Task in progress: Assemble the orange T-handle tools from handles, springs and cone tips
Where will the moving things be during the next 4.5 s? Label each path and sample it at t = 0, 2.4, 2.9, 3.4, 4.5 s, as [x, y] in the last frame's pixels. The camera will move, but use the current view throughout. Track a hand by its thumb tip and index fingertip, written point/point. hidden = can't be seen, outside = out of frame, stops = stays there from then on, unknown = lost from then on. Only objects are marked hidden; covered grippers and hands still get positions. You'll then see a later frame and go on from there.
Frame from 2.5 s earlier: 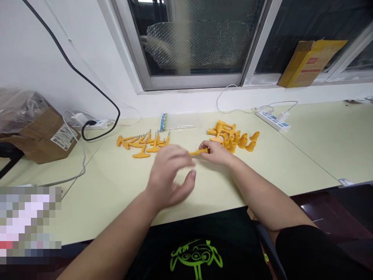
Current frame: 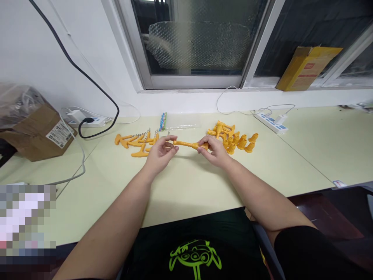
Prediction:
orange T-handle with metal spiral: [178, 143] [121, 158] [121, 158] [123, 159] [124, 153]
orange cone tip: [202, 146] [220, 148] [228, 148] [236, 148] hidden
orange T-handle with metal spiral: hidden hidden [217, 140] [217, 140] [198, 144]
left hand: [179, 148]/[176, 141] [125, 158]/[115, 153] [126, 157]/[116, 152] [126, 160]/[123, 156] [193, 159]/[191, 142]
right hand: [199, 149]/[200, 147] [217, 140]/[219, 144] [226, 140]/[228, 143] [235, 140]/[237, 139] [196, 149]/[195, 143]

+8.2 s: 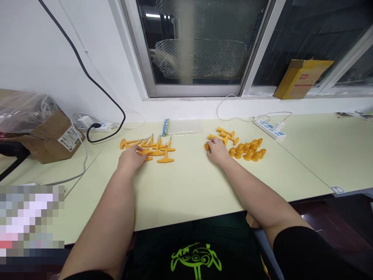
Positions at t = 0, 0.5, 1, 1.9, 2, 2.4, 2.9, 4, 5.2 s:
orange T-handle with metal spiral: [207, 146] [200, 146] [185, 161] [179, 151] [178, 152] [180, 151] [161, 145] [154, 156] [155, 158]
orange cone tip: hidden [214, 139] [200, 154] [198, 153] [197, 153] [200, 151] [207, 148] [228, 146] [230, 148]
orange T-handle with metal spiral: hidden hidden [222, 141] [222, 141] [222, 141] [222, 141] [222, 141] [222, 141] [188, 153]
orange cone tip: hidden hidden [210, 137] [210, 137] [210, 137] [210, 137] [210, 137] [210, 137] [203, 150]
left hand: [148, 157]/[143, 152] [168, 152]/[168, 143] [185, 156]/[185, 154] [181, 152]/[178, 144] [180, 151]/[179, 146] [179, 156]/[183, 149] [164, 141]/[162, 142] [159, 158]/[153, 151] [184, 161]/[190, 153]
right hand: [210, 149]/[207, 142] [207, 142]/[212, 139] [198, 152]/[201, 152] [199, 157]/[200, 159] [199, 158]/[199, 160] [201, 156]/[204, 158] [204, 151]/[205, 148] [227, 146]/[226, 141] [201, 147]/[205, 149]

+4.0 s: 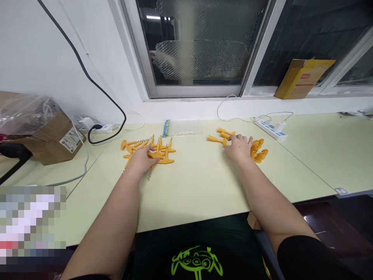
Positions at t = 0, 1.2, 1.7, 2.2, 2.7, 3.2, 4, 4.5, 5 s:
orange T-handle with metal spiral: [223, 142] [189, 154] [188, 159] [186, 157] [179, 152] [180, 153] [143, 153] stops
orange cone tip: [210, 138] [203, 151] [206, 154] [202, 153] [202, 152] [204, 153] [220, 149] [221, 153] [221, 153]
left hand: [160, 159]/[154, 152] [185, 163]/[190, 154] [184, 163]/[190, 157] [184, 159]/[181, 147] [181, 151]/[179, 145] [182, 154]/[181, 154] [151, 154]/[143, 148] [150, 155]/[142, 151] [148, 154]/[143, 148]
right hand: [228, 147]/[227, 141] [202, 148]/[206, 150] [200, 149]/[203, 154] [202, 150]/[203, 152] [198, 156]/[202, 153] [201, 157]/[204, 154] [219, 150]/[217, 147] [221, 140]/[222, 140] [225, 138]/[225, 136]

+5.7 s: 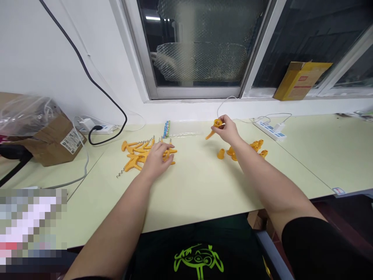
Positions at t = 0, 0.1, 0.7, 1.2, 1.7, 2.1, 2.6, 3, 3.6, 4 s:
orange T-handle with metal spiral: [210, 134] [200, 137] [184, 156] [181, 160] [177, 148] [168, 144] [155, 154] [154, 157] hidden hidden
orange cone tip: [218, 123] [218, 132] [201, 157] [202, 156] [203, 156] [209, 152] [218, 151] [224, 151] stops
left hand: [173, 155]/[175, 149] [179, 160]/[182, 149] [186, 160]/[188, 154] [183, 151]/[182, 151] [179, 151]/[177, 152] [170, 147]/[168, 147] [161, 149]/[155, 144] [158, 154]/[155, 149] [160, 152]/[160, 148] [167, 152]/[169, 148]
right hand: [212, 129]/[217, 124] [209, 131]/[214, 127] [198, 151]/[203, 155] [196, 160]/[199, 158] [199, 158]/[197, 152] [208, 152]/[209, 149] [218, 153]/[217, 150] [223, 149]/[224, 145] [222, 137]/[223, 133] [215, 134]/[216, 130]

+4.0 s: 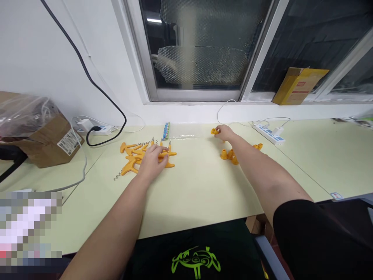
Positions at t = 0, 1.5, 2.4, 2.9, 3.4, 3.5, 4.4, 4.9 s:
orange T-handle with metal spiral: [168, 164] [168, 164] [168, 164] [168, 164] [176, 168] [178, 167] [180, 158] [175, 156]
orange T-handle with metal spiral: hidden [166, 149] [109, 153] [113, 156] [118, 159] stops
orange cone tip: [214, 131] [205, 153] [224, 149] [224, 151] [224, 151] [224, 151] [221, 151] [207, 153]
left hand: [167, 155]/[168, 151] [170, 150]/[164, 142] [119, 158]/[101, 151] unknown
right hand: [214, 137]/[215, 133] [203, 154]/[202, 149] [221, 147]/[221, 143] [181, 180]/[174, 168] [183, 179]/[178, 174] [184, 178]/[179, 175] [222, 149]/[219, 147] [205, 157]/[204, 151]

